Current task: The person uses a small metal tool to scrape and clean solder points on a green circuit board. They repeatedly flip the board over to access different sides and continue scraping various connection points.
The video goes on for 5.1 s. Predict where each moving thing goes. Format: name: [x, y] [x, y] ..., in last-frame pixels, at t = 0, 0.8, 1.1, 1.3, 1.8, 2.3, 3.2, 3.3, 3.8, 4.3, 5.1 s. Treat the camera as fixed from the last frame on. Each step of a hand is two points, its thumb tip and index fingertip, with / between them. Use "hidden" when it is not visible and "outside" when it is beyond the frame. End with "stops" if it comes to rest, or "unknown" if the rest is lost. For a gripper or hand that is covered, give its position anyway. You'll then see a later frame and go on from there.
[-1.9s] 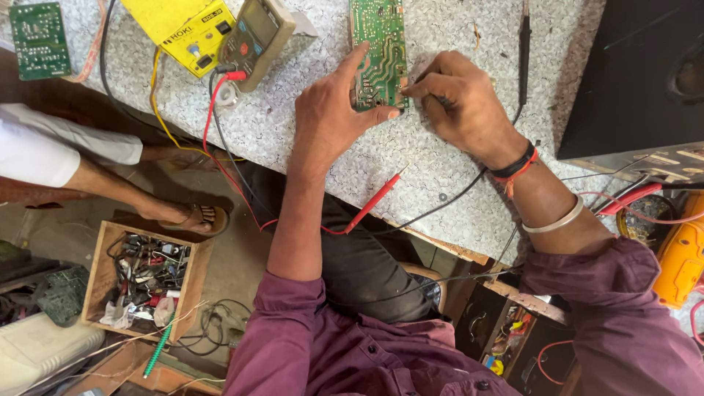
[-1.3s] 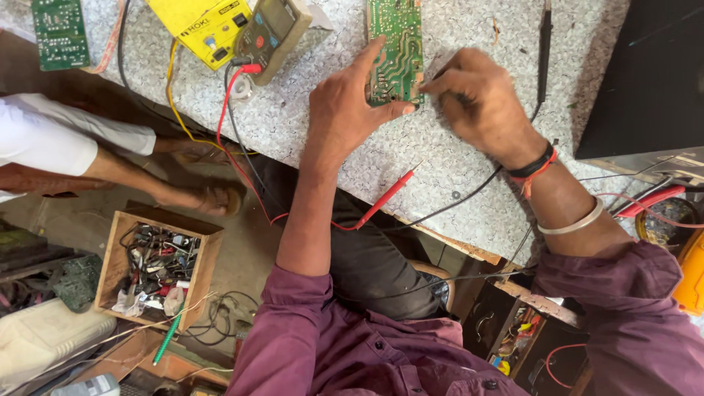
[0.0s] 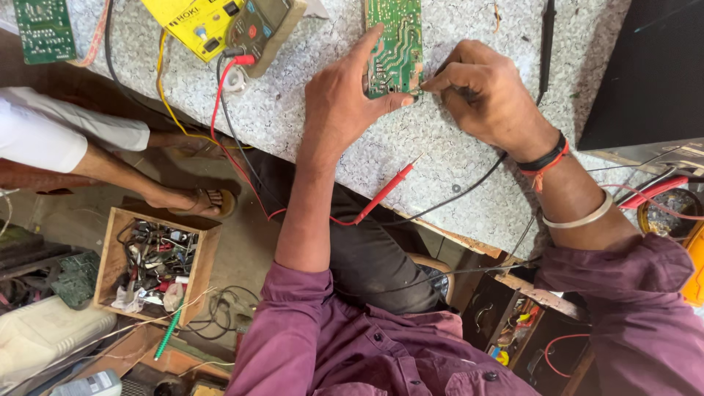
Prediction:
long green circuit board: [393, 37] [393, 35] [394, 35] [393, 37] [389, 36] [391, 36] [393, 40] [393, 40] [398, 34] [406, 24] [427, 34]
small metal scraping tool with dark handle: [451, 90] [450, 89] [452, 88] [453, 89] [449, 87] [446, 87] [443, 96] [442, 92] [464, 63] [487, 49] [489, 46]
left hand: [413, 107]/[377, 24] [412, 104]/[376, 24] [413, 103]/[379, 22] [412, 105]/[377, 23] [410, 108]/[376, 25] [409, 107]/[377, 23] [408, 110]/[378, 28] [406, 109]/[378, 31] [413, 107]/[378, 21] [394, 82]/outside [395, 73]/[381, 43]
right hand: [448, 93]/[432, 89] [448, 96]/[432, 89] [447, 89]/[434, 83] [449, 95]/[432, 87] [443, 91]/[430, 85] [445, 90]/[426, 86] [436, 101]/[417, 96] [438, 94]/[422, 93] [454, 65]/[440, 58] [470, 41]/[461, 35] [472, 38]/[465, 35]

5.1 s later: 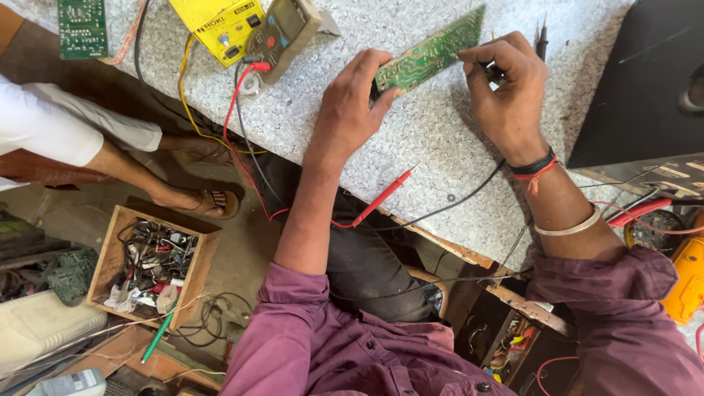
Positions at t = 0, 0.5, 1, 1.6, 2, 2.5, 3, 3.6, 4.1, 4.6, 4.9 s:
long green circuit board: [429, 55] [416, 49] [419, 53] [410, 58] [403, 75] [391, 83] [384, 81] [383, 83] [390, 75] stops
small metal scraping tool with dark handle: [486, 69] [482, 73] [476, 79] [452, 95] [452, 97] [438, 112] [437, 110] [434, 114] [444, 106] [443, 102] [441, 109]
left hand: [398, 89]/[386, 61] [374, 70]/[373, 29] [400, 112]/[382, 29] [423, 129]/[370, 81] [414, 112]/[364, 115] [412, 149]/[411, 70] [409, 147]/[403, 64] [404, 148]/[402, 63] [410, 142]/[393, 25] [409, 137]/[411, 65] [409, 138]/[410, 69]
right hand: [471, 61]/[465, 59] [467, 67]/[459, 59] [461, 74]/[453, 66] [440, 98]/[435, 87] [442, 95]/[433, 89] [428, 114]/[416, 106] [430, 116]/[416, 101] [424, 120]/[412, 108] [436, 106]/[422, 101] [436, 102]/[419, 96] [441, 108]/[420, 106]

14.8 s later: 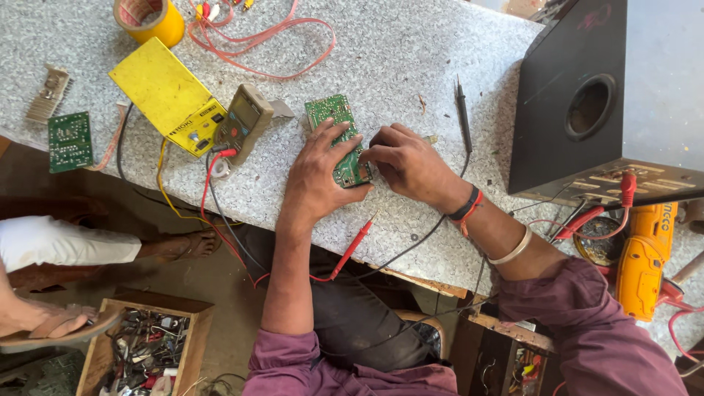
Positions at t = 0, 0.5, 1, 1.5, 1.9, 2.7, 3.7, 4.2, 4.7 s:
long green circuit board: [338, 141] [338, 142] [337, 141] [318, 130] [316, 120] [334, 137] [328, 127] [320, 117] [322, 135]
small metal scraping tool with dark handle: [384, 163] [383, 160] [384, 143] [389, 144] [392, 140] [399, 136] [365, 155] hidden hidden
left hand: [367, 189]/[360, 136] [368, 191]/[359, 136] [369, 190]/[356, 134] [362, 169]/[337, 120] [363, 169]/[342, 122] [363, 185]/[337, 110] [327, 149]/[291, 109] [324, 149]/[279, 108] [318, 145]/[267, 107]
right hand: [379, 165]/[362, 159] [376, 164]/[361, 158] [379, 146]/[367, 132] [376, 148]/[370, 135] [369, 151]/[369, 123] [376, 135]/[375, 125] [354, 165]/[355, 114] [348, 156]/[357, 137] [350, 165]/[355, 143]

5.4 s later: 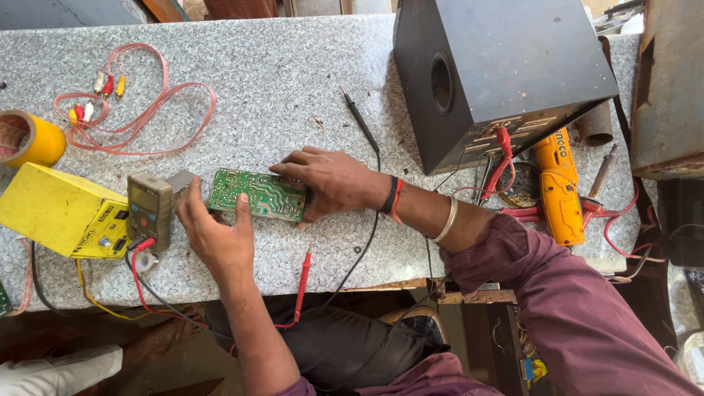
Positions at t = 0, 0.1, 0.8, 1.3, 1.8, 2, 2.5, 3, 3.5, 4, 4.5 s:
long green circuit board: [257, 195] [257, 195] [258, 179] [271, 182] [261, 178] [258, 179] [278, 170] [290, 174] [292, 181] [295, 177] [276, 158]
small metal scraping tool with dark handle: hidden hidden [328, 141] [325, 145] [323, 150] [321, 150] [337, 132] [354, 134] [359, 126] [365, 123] [350, 122]
left hand: [245, 198]/[195, 180] [246, 199]/[195, 180] [267, 191]/[189, 171] [278, 198]/[225, 176] [258, 194]/[220, 189] [256, 194]/[217, 190] [266, 202]/[254, 200] [295, 200]/[265, 195] [302, 214]/[271, 199] [305, 208]/[275, 197] [266, 174]/[252, 167]
right hand: [304, 231]/[271, 166] [305, 230]/[276, 168] [312, 152]/[304, 133] [297, 154]/[323, 139] [298, 153]/[311, 144] [297, 157]/[310, 143] [318, 132]/[319, 130] [333, 136]/[334, 115] [346, 135]/[349, 117] [351, 127]/[351, 98] [342, 129]/[336, 105]

